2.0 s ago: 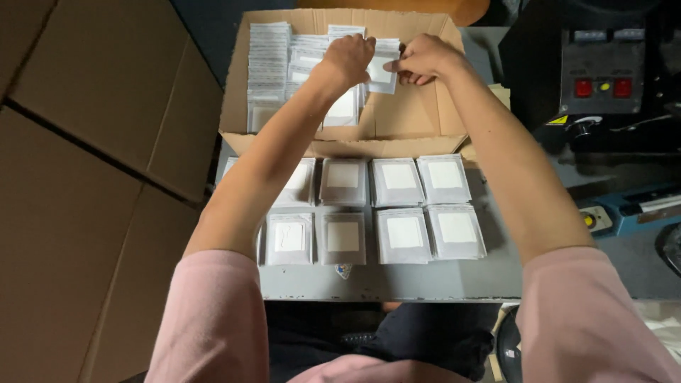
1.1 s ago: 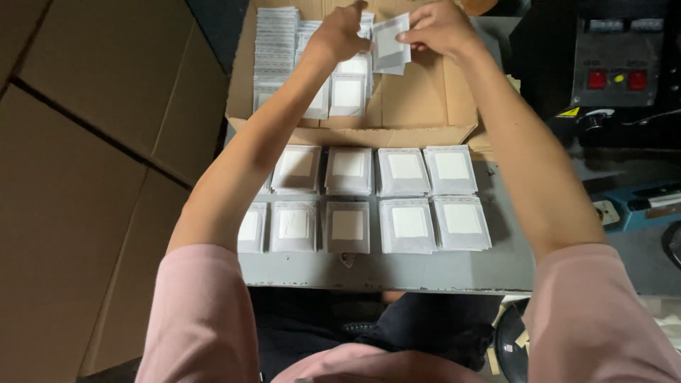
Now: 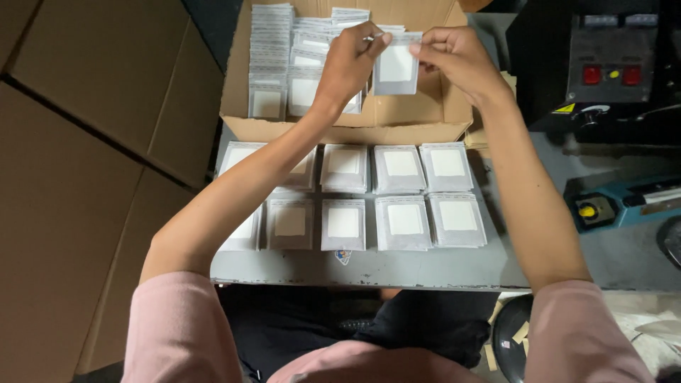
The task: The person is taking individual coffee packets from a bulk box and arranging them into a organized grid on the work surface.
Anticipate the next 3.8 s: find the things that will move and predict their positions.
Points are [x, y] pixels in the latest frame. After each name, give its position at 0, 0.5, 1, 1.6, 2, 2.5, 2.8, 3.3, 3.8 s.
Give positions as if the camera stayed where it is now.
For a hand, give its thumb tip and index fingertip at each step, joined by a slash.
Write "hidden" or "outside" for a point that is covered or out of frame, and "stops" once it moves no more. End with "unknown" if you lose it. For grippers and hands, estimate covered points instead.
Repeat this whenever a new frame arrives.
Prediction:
white coffee packet: [397, 64] [407, 69] [402, 55] [400, 48] [392, 35] [406, 58] [410, 50] [420, 42] [414, 47]
left hand: [391, 34]/[385, 50] [409, 79]/[386, 73] [404, 58]/[397, 55] [403, 50]/[385, 51] [395, 32]/[366, 44] [415, 70]/[408, 48] [408, 92]/[408, 64] [415, 76]/[404, 74] [414, 62]/[397, 68]
right hand: [409, 51]/[408, 53] [411, 48]/[412, 45] [422, 30]/[417, 39] [410, 44]/[414, 59] [402, 64]/[403, 67] [412, 50]/[414, 40] [418, 40]/[422, 31] [429, 30]/[428, 21] [422, 38]/[423, 28]

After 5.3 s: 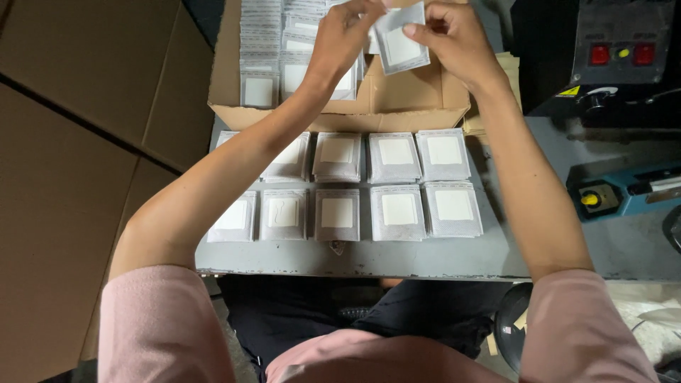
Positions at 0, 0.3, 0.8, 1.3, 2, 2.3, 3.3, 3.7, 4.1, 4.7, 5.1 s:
white coffee packet: [402, 40] [409, 42] [409, 42] [407, 37] [403, 30] [402, 25] [381, 62] [350, 169] [332, 211] stops
left hand: [388, 2]/[383, 29] [399, 38]/[390, 41] [392, 28]/[391, 32] [396, 28]/[380, 34] [400, 40]/[373, 6] [397, 34]/[368, 35] unknown
right hand: [404, 30]/[412, 33] [405, 31]/[405, 23] [401, 48]/[411, 23] [410, 29]/[411, 14] [403, 34]/[404, 17] [403, 46]/[404, 19] [403, 65]/[421, 59] [360, 173]/[374, 139] [344, 210]/[342, 204] [340, 212]/[341, 209] [328, 234]/[335, 222]

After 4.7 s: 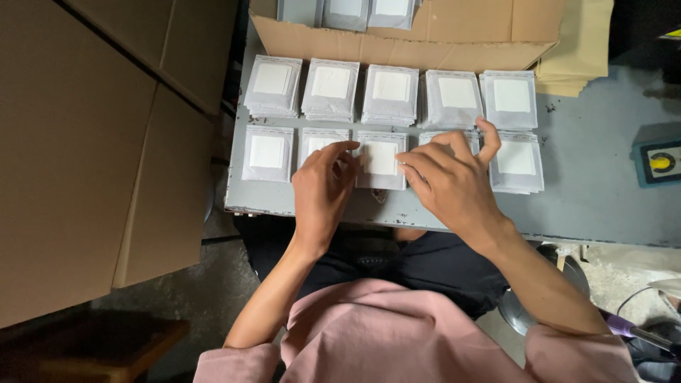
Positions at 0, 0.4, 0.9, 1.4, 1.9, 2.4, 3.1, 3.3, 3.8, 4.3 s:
left hand: [361, 158]/[358, 146] [356, 163]/[357, 150] [361, 162]/[361, 150] [373, 103]/[369, 74] outside outside outside outside outside outside
right hand: [401, 161]/[403, 157] [384, 184]/[393, 171] [386, 181]/[394, 176] [462, 110]/[480, 80] outside outside outside outside outside outside

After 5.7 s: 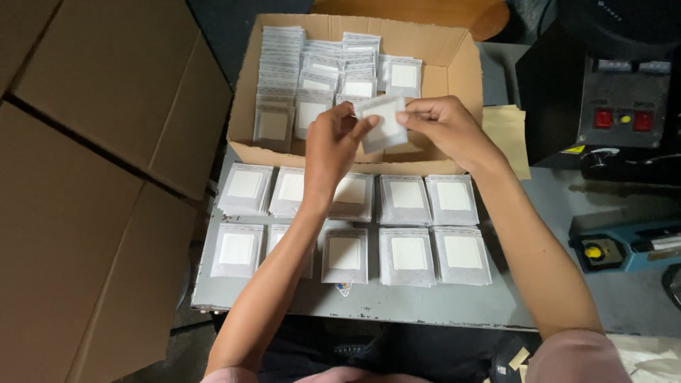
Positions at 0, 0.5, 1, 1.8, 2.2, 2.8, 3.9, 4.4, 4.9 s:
white coffee packet: [381, 122] [366, 112] [382, 128] [398, 114] [393, 123] [390, 136] [379, 116] [396, 123] [406, 130]
left hand: [376, 123]/[363, 129] [358, 108]/[355, 119] [374, 119]/[371, 130] [385, 137]/[377, 130] [391, 125]/[373, 121] [387, 128]/[378, 130] [361, 111]/[364, 116] [392, 130]/[366, 146] [397, 141]/[385, 118]
right hand: [396, 116]/[392, 121] [399, 122]/[396, 106] [390, 130]/[399, 130] [389, 128]/[392, 110] [388, 136]/[385, 113] [393, 123]/[390, 111] [405, 133]/[400, 74] [403, 114]/[412, 114] [399, 120]/[401, 99]

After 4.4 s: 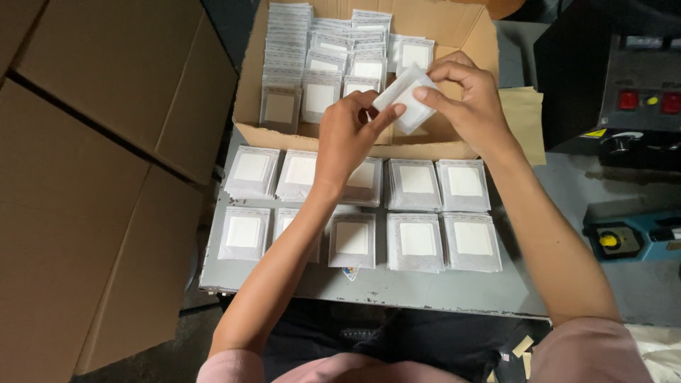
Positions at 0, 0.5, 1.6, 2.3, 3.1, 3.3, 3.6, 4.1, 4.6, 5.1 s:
white coffee packet: [409, 100] [420, 107] [402, 96] [406, 109] [402, 104] [395, 105] [387, 92] [403, 97] [400, 86] [400, 89]
left hand: [404, 108]/[376, 126] [408, 120]/[397, 96] [400, 111]/[383, 94] [399, 120]/[388, 99] [403, 116]/[383, 90] [402, 108]/[390, 106] [390, 91]/[368, 108] [405, 114]/[392, 111] [382, 96]/[368, 78] [375, 104]/[362, 87]
right hand: [416, 91]/[425, 92] [412, 98]/[414, 75] [419, 88]/[422, 77] [413, 96]/[420, 70] [418, 87]/[425, 57] [413, 95]/[416, 65] [410, 107]/[412, 90] [419, 89]/[424, 81] [413, 98]/[427, 54] [412, 104]/[421, 94]

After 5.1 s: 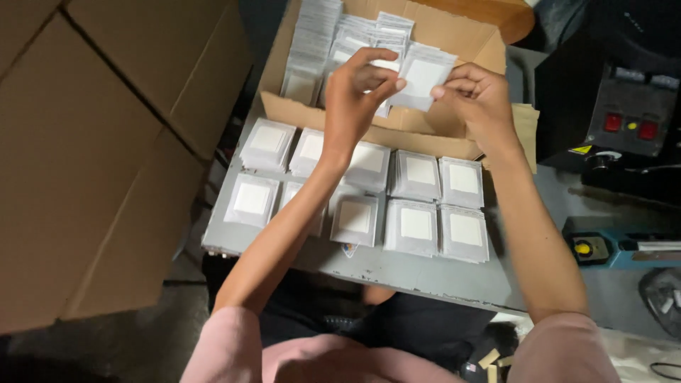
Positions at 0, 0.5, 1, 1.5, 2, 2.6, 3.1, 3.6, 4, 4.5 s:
white coffee packet: [422, 78] [402, 114] [367, 216] [348, 221] [353, 217] stops
white coffee packet: [442, 46] [442, 46] [442, 46] [442, 46] [442, 46] [442, 46] [442, 46] [442, 59] stops
left hand: [407, 78]/[397, 61] [369, 136]/[356, 114] [334, 217]/[328, 201] [316, 215]/[314, 207] [326, 220]/[327, 209] [343, 206]/[341, 195] [428, 82]/[426, 77] [426, 63]/[430, 51] [421, 64]/[426, 54] [411, 67]/[418, 59]
right hand: [434, 90]/[443, 83] [413, 122]/[439, 84] [376, 220]/[376, 215] [354, 235]/[354, 228] [347, 242]/[349, 235] [388, 224]/[391, 208] [466, 87]/[470, 79] [461, 68]/[450, 62] [462, 63]/[458, 55] [464, 59]/[468, 49]

